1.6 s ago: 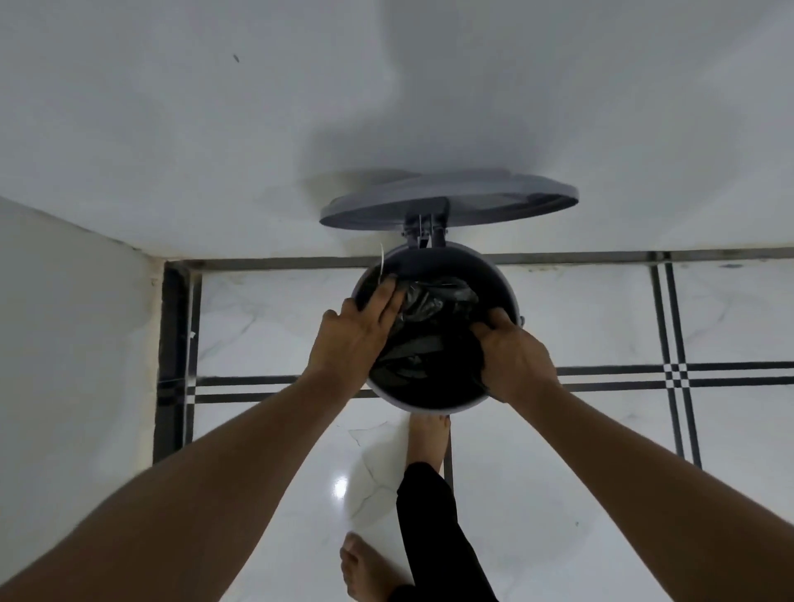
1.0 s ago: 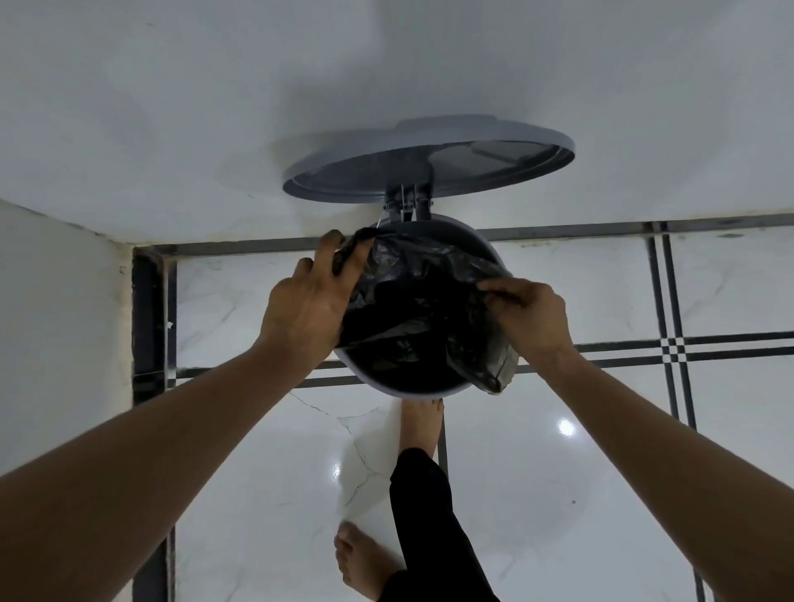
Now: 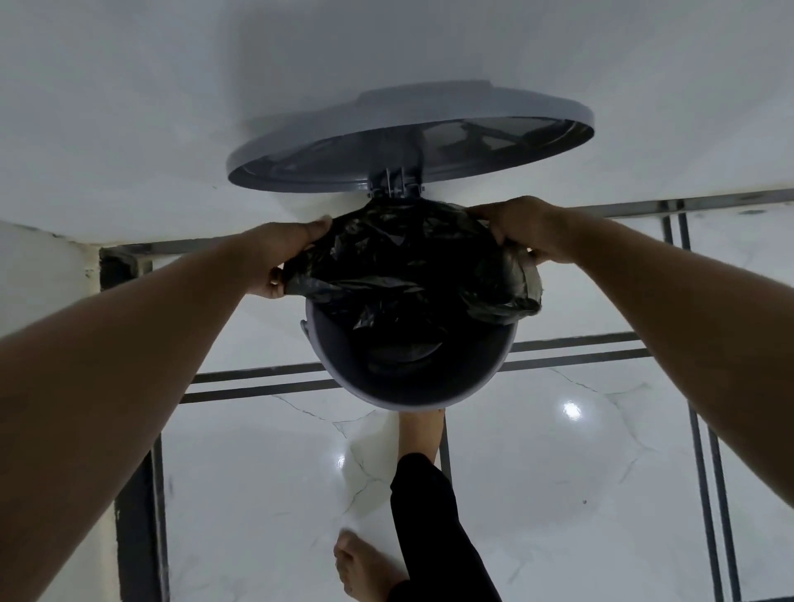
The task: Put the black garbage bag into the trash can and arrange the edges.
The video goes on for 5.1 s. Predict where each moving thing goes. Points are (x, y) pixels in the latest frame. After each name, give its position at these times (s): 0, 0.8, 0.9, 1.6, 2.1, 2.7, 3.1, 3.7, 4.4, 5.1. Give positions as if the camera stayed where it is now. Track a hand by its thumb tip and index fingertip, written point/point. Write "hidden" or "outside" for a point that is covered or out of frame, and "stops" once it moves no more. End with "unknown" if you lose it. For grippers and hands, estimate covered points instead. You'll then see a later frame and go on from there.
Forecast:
black garbage bag: (409, 276) (415, 276) (417, 277) (413, 282) (412, 294) (412, 304) (411, 310) (411, 304) stops
left hand: (338, 218)/(328, 253) (299, 282)/(312, 279) (304, 290)/(310, 291) (292, 346)/(308, 331) (339, 369)/(307, 322) (349, 388)/(340, 388) (368, 418)/(344, 402) (305, 341)/(317, 352) (312, 361)/(311, 348) (318, 358)/(320, 358)
right hand: (488, 230)/(461, 237) (519, 284)/(506, 272) (524, 287)/(506, 275) (520, 339)/(514, 318) (501, 367)/(515, 329) (494, 372)/(489, 364) (484, 389)/(496, 387) (516, 346)/(520, 338) (518, 320)/(506, 312) (523, 330)/(502, 317)

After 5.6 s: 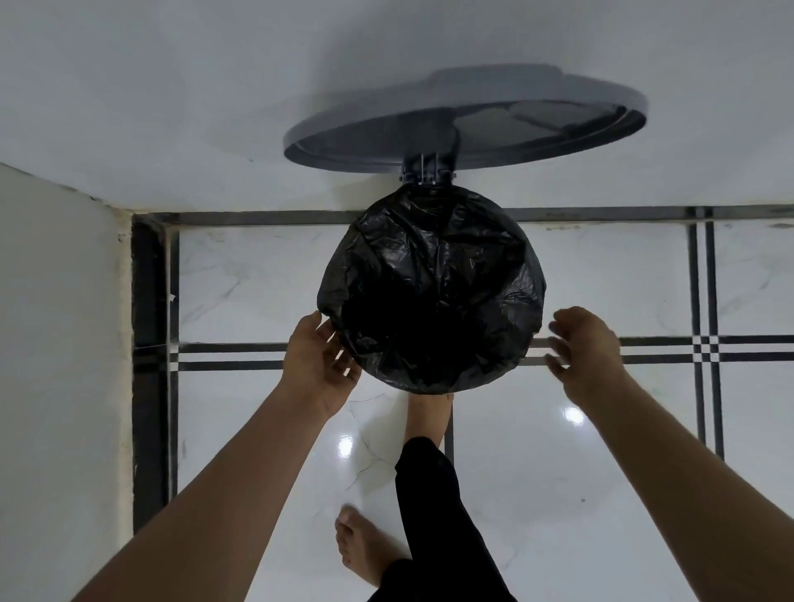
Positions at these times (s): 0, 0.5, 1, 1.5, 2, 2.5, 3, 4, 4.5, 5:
right hand: (559, 316)/(552, 318) (413, 310)/(418, 310) (429, 299)/(430, 294) (423, 307)/(427, 302) (417, 304)/(422, 299) (416, 301)/(419, 299) (411, 307)/(406, 308) (396, 343)/(393, 333) (420, 329)/(423, 333) (510, 356)/(529, 331)

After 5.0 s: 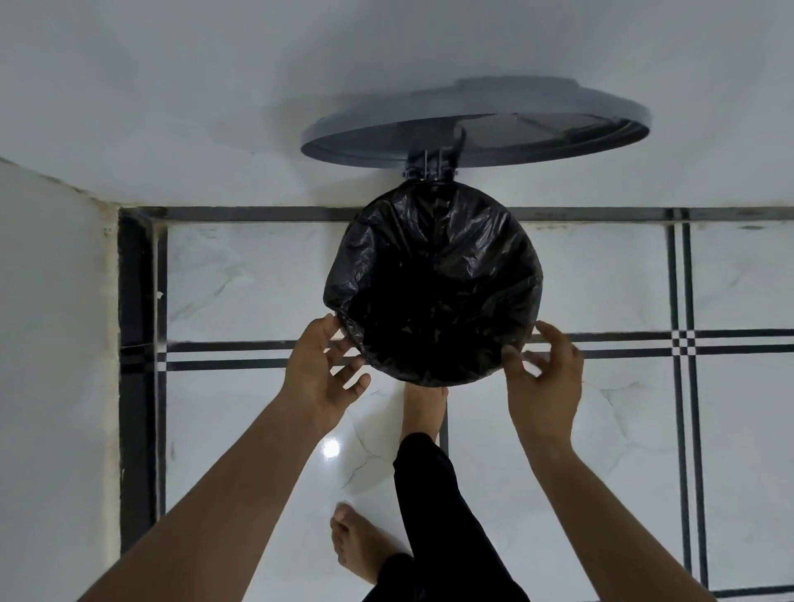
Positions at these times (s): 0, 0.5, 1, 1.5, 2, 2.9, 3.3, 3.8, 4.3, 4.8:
left hand: (342, 319)/(355, 325) (353, 336)/(361, 323) (345, 314)/(344, 316) (328, 297)/(334, 300) (344, 301)/(347, 307) (353, 307)/(357, 306) (332, 306)/(353, 315) (360, 220)/(365, 228) (357, 194)/(374, 217) (323, 306)/(336, 304)
right hand: (513, 347)/(532, 324) (508, 352)/(509, 342) (532, 315)/(522, 302) (535, 305)/(534, 300) (543, 288)/(525, 298) (541, 299)/(512, 311) (541, 301)/(508, 311) (522, 219)/(521, 215) (533, 202)/(525, 223) (413, 315)/(419, 316)

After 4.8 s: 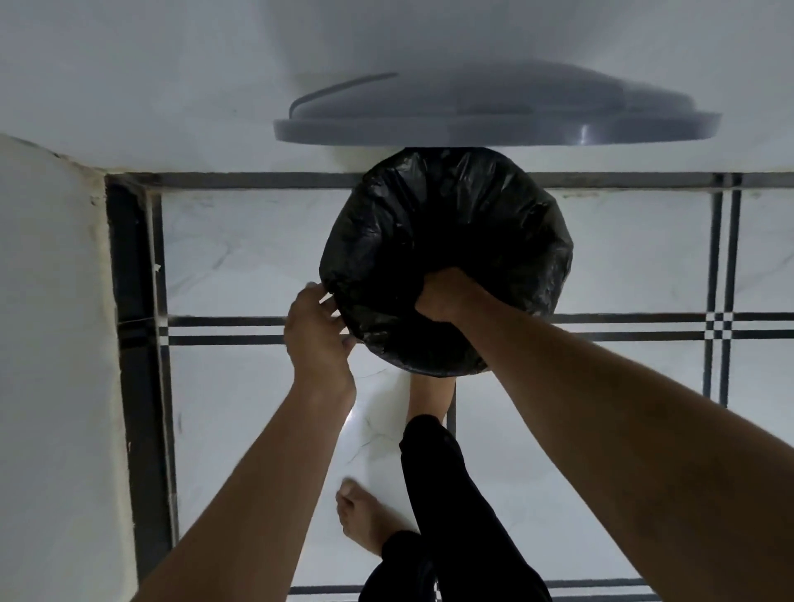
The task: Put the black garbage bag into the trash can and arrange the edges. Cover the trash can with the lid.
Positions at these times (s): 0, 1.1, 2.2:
black garbage bag: (445, 259) (446, 263) (462, 314)
gray trash can lid: (498, 109) (498, 109) (551, 40)
left hand: (317, 290)/(333, 286) (312, 287)/(337, 285) (512, 138)/(477, 11)
right hand: (420, 296)/(427, 295) (419, 284)/(427, 278) (593, 178)/(569, 116)

